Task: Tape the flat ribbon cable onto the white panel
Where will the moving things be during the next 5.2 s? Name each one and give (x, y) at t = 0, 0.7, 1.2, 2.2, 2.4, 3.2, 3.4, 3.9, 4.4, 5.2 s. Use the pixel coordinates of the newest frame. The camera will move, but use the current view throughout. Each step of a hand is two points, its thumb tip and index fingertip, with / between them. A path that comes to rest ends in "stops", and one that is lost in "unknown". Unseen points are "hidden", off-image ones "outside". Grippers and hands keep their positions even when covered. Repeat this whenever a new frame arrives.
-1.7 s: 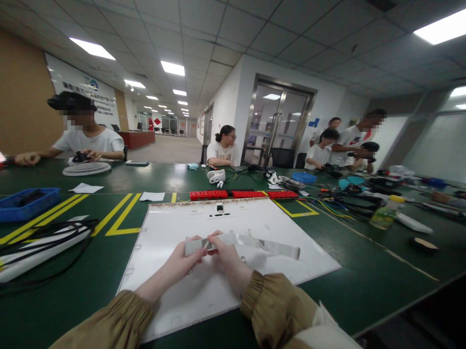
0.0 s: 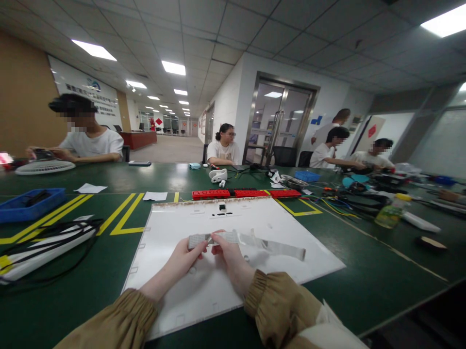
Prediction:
left hand: (208, 242)/(205, 249) (197, 230)/(206, 247) (206, 239)/(211, 246) (211, 257)/(210, 238) (212, 256)/(209, 237) (210, 254)/(209, 241) (208, 254)/(210, 244) (209, 257)/(210, 244) (206, 244)/(209, 245) (203, 240)/(202, 244)
right hand: (213, 235)/(213, 237) (213, 234)/(213, 238) (213, 232)/(213, 240) (210, 240)/(209, 241) (211, 239)/(210, 244) (210, 240)/(209, 239) (208, 244)/(207, 240) (209, 243)/(208, 233) (205, 246)/(203, 231) (205, 243)/(204, 247)

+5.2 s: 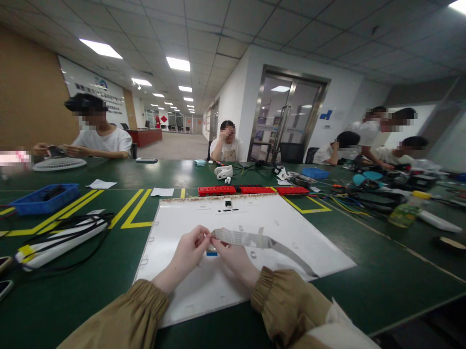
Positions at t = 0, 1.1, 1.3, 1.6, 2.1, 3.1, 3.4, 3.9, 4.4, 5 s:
left hand: (210, 235)/(209, 239) (211, 236)/(221, 232) (211, 234)/(220, 235) (208, 232)/(209, 238) (208, 233)/(209, 238) (207, 234)/(209, 238) (208, 233)/(208, 239) (210, 233)/(208, 240) (211, 233)/(221, 246) (210, 232)/(212, 239)
right hand: (212, 238)/(211, 242) (210, 243)/(204, 242) (211, 242)/(206, 246) (210, 240)/(208, 248) (209, 242)/(202, 242) (208, 243)/(202, 243) (208, 243)/(202, 243) (209, 243)/(201, 245) (211, 239)/(217, 256) (210, 239)/(212, 250)

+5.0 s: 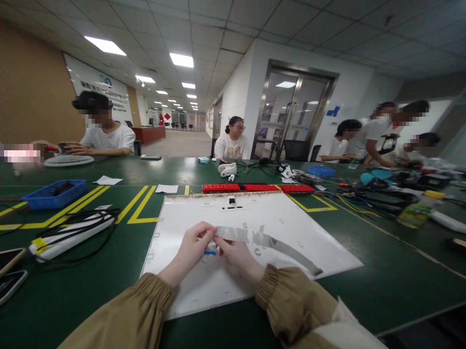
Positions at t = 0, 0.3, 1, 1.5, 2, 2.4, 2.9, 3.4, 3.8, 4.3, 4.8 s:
silver-gray flat ribbon cable: (248, 236) (250, 234) (249, 230) (248, 225) (250, 225) (249, 224) (241, 219) (242, 219) (241, 222) (237, 224) (237, 229)
left hand: (215, 229)/(216, 236) (215, 229)/(214, 233) (209, 224)/(208, 229) (214, 225)/(214, 233) (213, 225)/(214, 233) (213, 226)/(214, 238) (209, 222)/(209, 237) (203, 219)/(211, 235) (208, 225)/(215, 231) (222, 239)/(222, 221) (209, 223)/(218, 227)
right hand: (215, 236)/(217, 246) (219, 231)/(220, 243) (224, 226)/(223, 233) (229, 221)/(224, 225) (230, 221)/(223, 221) (226, 224)/(219, 230) (234, 220)/(230, 213) (238, 221)/(234, 212) (235, 223)/(234, 218) (226, 226)/(223, 226) (221, 228)/(221, 229)

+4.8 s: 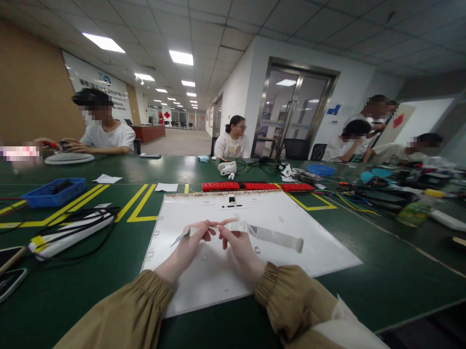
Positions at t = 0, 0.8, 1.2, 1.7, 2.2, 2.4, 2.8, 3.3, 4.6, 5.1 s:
silver-gray flat ribbon cable: (237, 227) (237, 229) (234, 226) (232, 233) (235, 234) (234, 232) (227, 216) (226, 225) (218, 229) (211, 225)
left hand: (209, 221)/(218, 225) (211, 222)/(216, 238) (205, 222)/(209, 230) (203, 221)/(200, 235) (202, 222)/(205, 235) (200, 222)/(205, 229) (198, 221)/(200, 219) (214, 225)/(215, 228) (221, 224)/(220, 228) (213, 222)/(212, 225)
right hand: (221, 226)/(220, 227) (223, 224)/(227, 239) (224, 224)/(226, 233) unknown

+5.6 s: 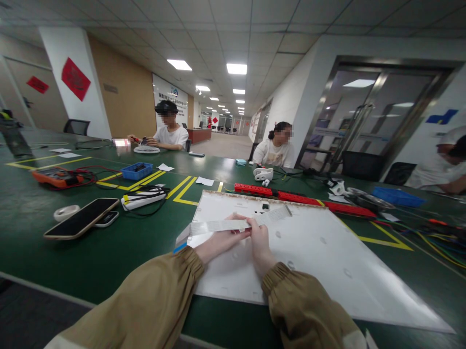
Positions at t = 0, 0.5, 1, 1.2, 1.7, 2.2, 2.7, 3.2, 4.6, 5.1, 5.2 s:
left hand: (251, 233)/(248, 224) (245, 220)/(240, 225) (242, 217)/(234, 226) (242, 217)/(235, 226) (241, 216)/(234, 226) (237, 213)/(234, 223) stops
right hand: (249, 219)/(248, 228) (245, 219)/(242, 229) (247, 215)/(238, 233) (248, 215)/(237, 234) (246, 217)/(238, 236) (246, 214)/(239, 235) (241, 217)/(239, 230) (238, 219)/(239, 230) (238, 220)/(237, 235) stops

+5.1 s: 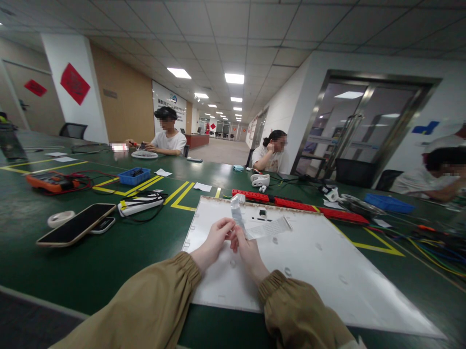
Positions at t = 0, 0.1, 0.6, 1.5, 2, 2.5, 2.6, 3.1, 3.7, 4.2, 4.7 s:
silver-gray flat ribbon cable: (243, 228) (242, 227) (239, 227) (238, 226) (239, 228) (237, 224) (235, 222) (233, 223) (228, 234) (227, 236) (227, 238)
left hand: (236, 222)/(236, 227) (236, 221)/(235, 227) (236, 220)/(235, 230) (237, 222)/(236, 232) (237, 222)/(235, 232) (236, 221)/(234, 231) (235, 221)/(233, 232) (229, 217)/(228, 218) (193, 199)/(193, 199) (188, 197)/(194, 206) (192, 199)/(197, 207)
right hand: (237, 226)/(233, 241) (238, 226)/(232, 241) (235, 228)/(231, 243) (238, 227)/(231, 251) (237, 229)/(230, 255) (238, 227)/(228, 247) (238, 226)/(229, 244) (237, 225)/(232, 231) (231, 235)/(227, 238) (229, 235)/(228, 241) (229, 237)/(227, 242)

